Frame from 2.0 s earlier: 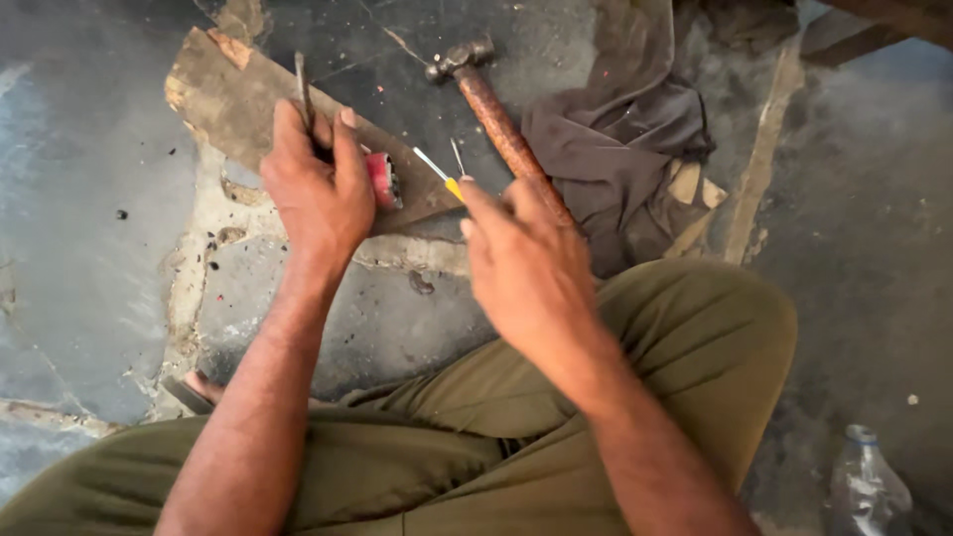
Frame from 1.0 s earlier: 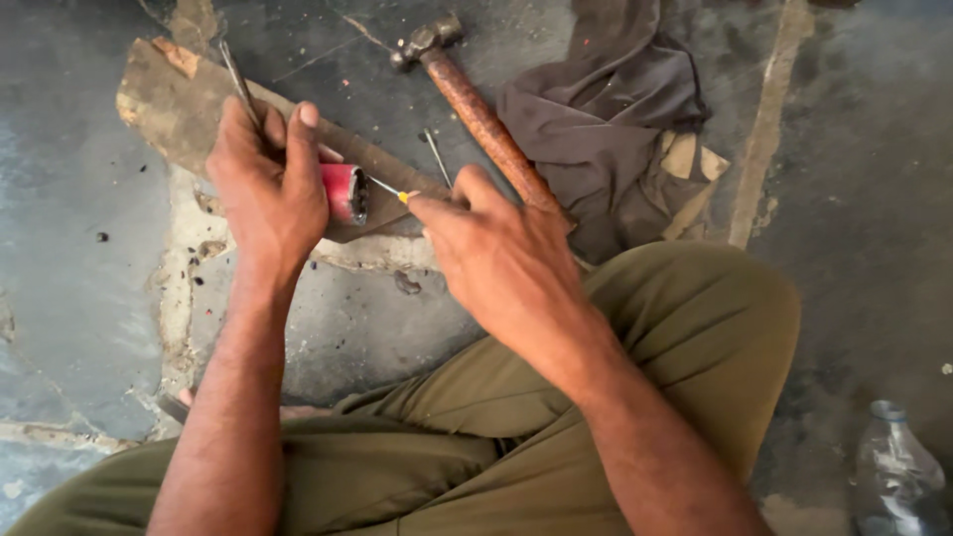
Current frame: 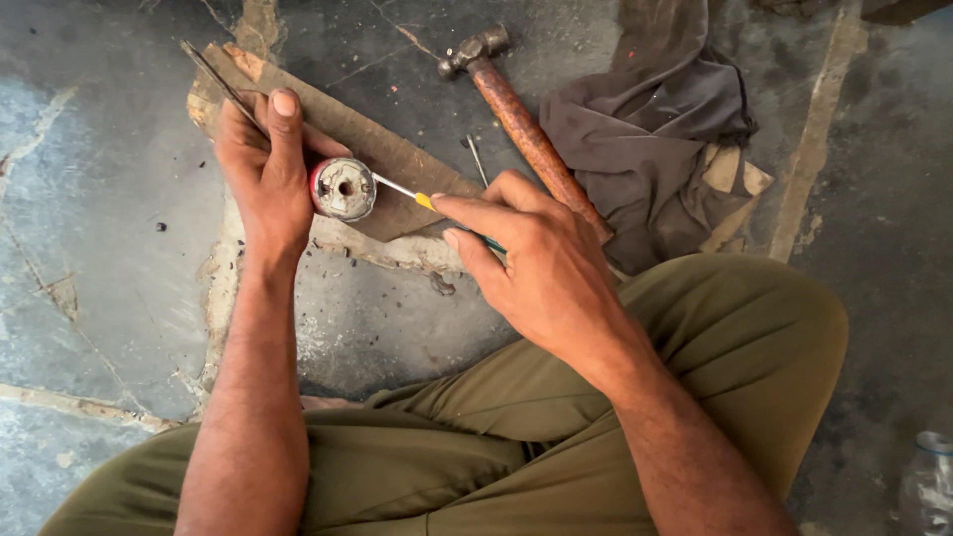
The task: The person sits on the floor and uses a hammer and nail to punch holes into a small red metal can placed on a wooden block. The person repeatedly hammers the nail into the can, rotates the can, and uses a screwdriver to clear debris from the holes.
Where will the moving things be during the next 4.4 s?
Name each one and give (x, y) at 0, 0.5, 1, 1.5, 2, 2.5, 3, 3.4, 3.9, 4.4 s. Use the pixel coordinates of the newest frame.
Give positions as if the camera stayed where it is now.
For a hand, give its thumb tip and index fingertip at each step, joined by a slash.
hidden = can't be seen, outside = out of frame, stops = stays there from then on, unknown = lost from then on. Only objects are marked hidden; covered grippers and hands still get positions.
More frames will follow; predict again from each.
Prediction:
small red metal can: (341, 189) (342, 192) (331, 197) (330, 195) (371, 201) (390, 200) (377, 213) (377, 213) (388, 212) (401, 213)
green and yellow screwdriver: (427, 201) (418, 215) (412, 209) (410, 221) (430, 239) (433, 239) (495, 217) (465, 246) (490, 240) (490, 240)
long metal nail punch: (226, 89) (221, 94) (223, 91) (226, 89) (272, 106) (292, 96) (314, 131) (334, 162) (323, 160) (351, 142)
left hand: (280, 96)/(285, 123) (265, 98)/(288, 114) (262, 99)/(287, 117) (263, 101)/(288, 118) (329, 105)/(316, 143) (343, 98)/(324, 137) (224, 104)/(276, 124) (350, 159)/(377, 159) (354, 152)/(364, 157) (394, 148)/(387, 151)
right hand: (449, 239)/(439, 201) (459, 257)/(427, 222) (443, 244)/(424, 213) (438, 254)/(426, 222) (441, 271)/(440, 236) (459, 289)/(447, 235) (514, 235)/(518, 214) (506, 273)/(498, 266) (512, 214)/(532, 183) (540, 186)/(541, 153)

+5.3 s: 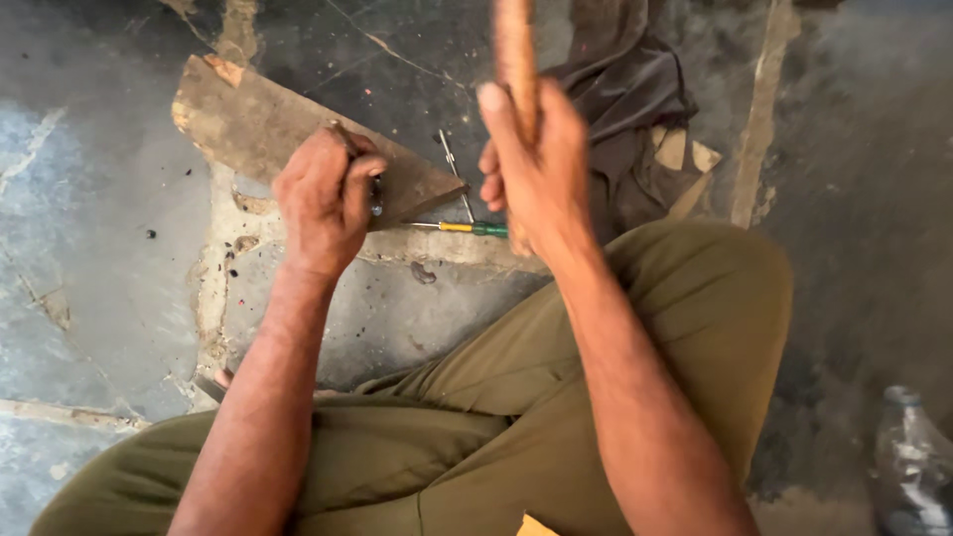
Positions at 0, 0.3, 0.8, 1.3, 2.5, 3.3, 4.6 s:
wooden-handled hammer: (517, 74) (493, 161) (410, 198) (400, 183) (527, 135) (524, 144) (501, 154)
long metal nail punch: (345, 140) (360, 145) (366, 143) (362, 137) (339, 147) (366, 156) (362, 153)
right hand: (486, 96)/(495, 102) (492, 274)/(532, 168) (429, 289)/(433, 156) (437, 296)/(442, 165) (509, 173)/(541, 94) (507, 175)/(532, 109) (497, 214)/(528, 127)

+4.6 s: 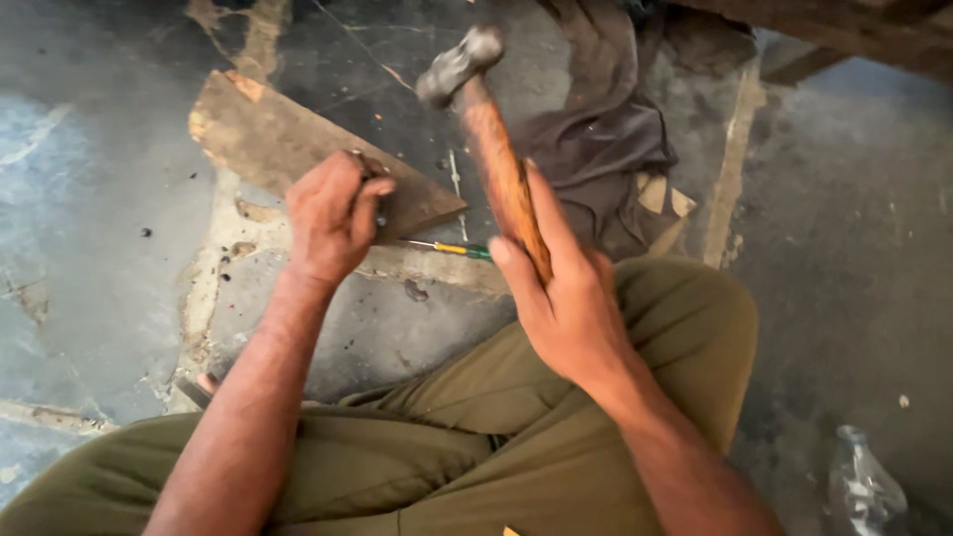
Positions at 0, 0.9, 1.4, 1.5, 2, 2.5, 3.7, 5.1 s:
small red metal can: (380, 213) hidden hidden hidden hidden (366, 195) (357, 185) hidden
wooden-handled hammer: (503, 179) (415, 208) (393, 185) (408, 196) (419, 206) (540, 141) (526, 151) (475, 151)
long metal nail punch: (362, 165) (359, 165) (359, 152) (365, 158) (365, 167) (336, 154) (300, 153) (468, 111)
left hand: (389, 174)/(373, 177) (382, 179)/(353, 182) (377, 176)/(351, 183) (376, 177)/(350, 184) (379, 180)/(356, 181) (361, 163)/(358, 163) (317, 135)/(322, 139) (410, 182)/(371, 126)
right hand: (497, 237)/(532, 156) (451, 296)/(459, 167) (460, 301)/(465, 173) (424, 299)/(431, 165) (464, 288)/(468, 170) (532, 133)/(541, 92) (519, 128)/(519, 87) (479, 117)/(478, 113)

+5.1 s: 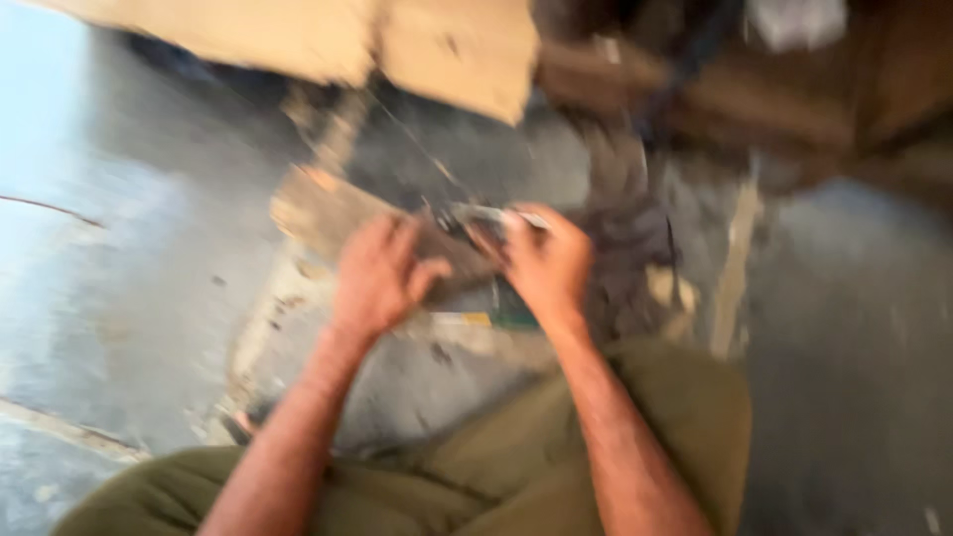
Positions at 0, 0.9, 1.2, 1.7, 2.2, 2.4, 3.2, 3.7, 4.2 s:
small red metal can: hidden (366, 270) (396, 272) (388, 259) (396, 263) (391, 261) (393, 261) (407, 263) (400, 259)
green and yellow screwdriver: (478, 319) (478, 319) (469, 308) (464, 298) (433, 262) (431, 267) (413, 271) (424, 272) (449, 246)
long metal nail punch: (503, 217) (523, 222) (516, 236) (522, 213) stops
left hand: (451, 271)/(425, 225) (394, 272)/(382, 245) (421, 290)/(388, 245) (427, 274)/(379, 233) (428, 274)/(389, 240) (422, 269)/(388, 237) (422, 280)/(395, 228) (420, 290)/(414, 231) (431, 275)/(391, 237)
right hand: (511, 223)/(511, 220) (504, 301)/(513, 262) (515, 313)/(496, 287) (482, 321)/(480, 296) (456, 307)/(444, 267) (443, 297)/(438, 263) (432, 307)/(422, 272) (440, 312)/(430, 279) (445, 281)/(452, 241)

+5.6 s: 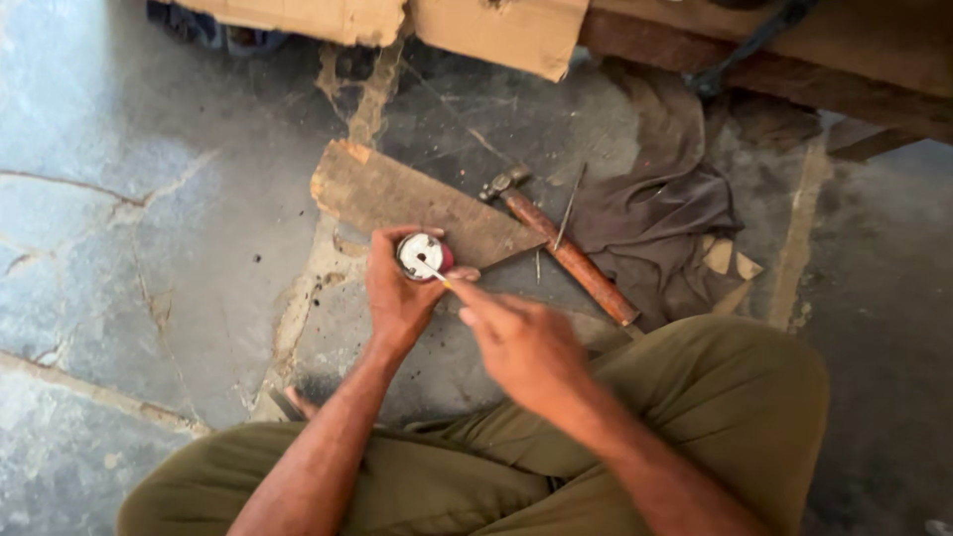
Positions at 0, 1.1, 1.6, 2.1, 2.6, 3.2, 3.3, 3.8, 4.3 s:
small red metal can: (424, 256) (418, 255) (413, 252) (423, 249) (441, 252) (405, 256) (399, 257) (363, 261) (389, 263)
green and yellow screwdriver: (448, 283) (443, 301) (526, 215) (471, 275) (491, 278) (520, 278) (544, 274) (449, 277) (443, 298)
left hand: (474, 272)/(420, 234) (463, 268)/(416, 234) (465, 263)/(407, 232) (464, 261)/(413, 230) (466, 257)/(420, 225) (465, 245)/(433, 209) (459, 240)/(427, 204) (397, 268)/(357, 247) (405, 257)/(373, 236)
right hand: (461, 318)/(449, 280) (461, 334)/(452, 295) (532, 243)/(531, 213) (483, 310)/(475, 265) (498, 291)/(496, 272) (520, 257)/(504, 235) (527, 260)/(511, 234) (479, 324)/(463, 285) (457, 320)/(450, 293)

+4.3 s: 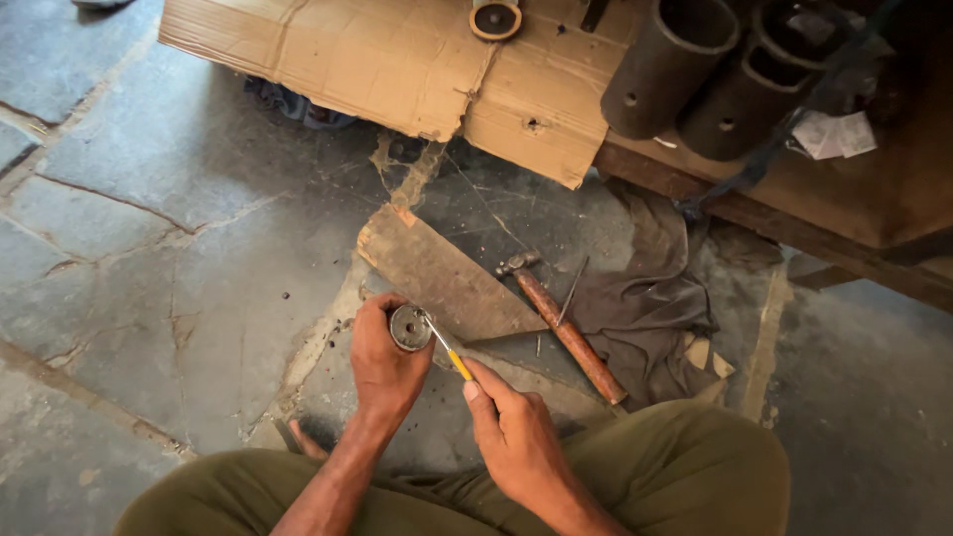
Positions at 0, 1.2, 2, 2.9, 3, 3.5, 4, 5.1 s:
small red metal can: (411, 328) (404, 330) (415, 343) (398, 343) (399, 344) (397, 342) (418, 334) (470, 317)
green and yellow screwdriver: (459, 365) (464, 365) (498, 342) (460, 393) (463, 394) (514, 326) (459, 457) (459, 457)
long metal nail punch: (572, 292) (572, 292) (572, 292) (572, 292) (572, 292) (572, 292) (572, 292) (542, 306)
left hand: (425, 324)/(403, 302) (420, 329)/(401, 307) (438, 347)/(416, 319) (447, 341)/(393, 312) (449, 343)/(392, 314) (448, 342)/(392, 311) (457, 357)/(427, 302) (466, 340)/(483, 294)
right hand: (470, 386)/(464, 361) (471, 383)/(459, 360) (502, 361)/(499, 328) (474, 414)/(460, 377) (474, 414)/(460, 376) (520, 347)/(525, 329) (486, 409)/(503, 406) (560, 316)/(563, 307)

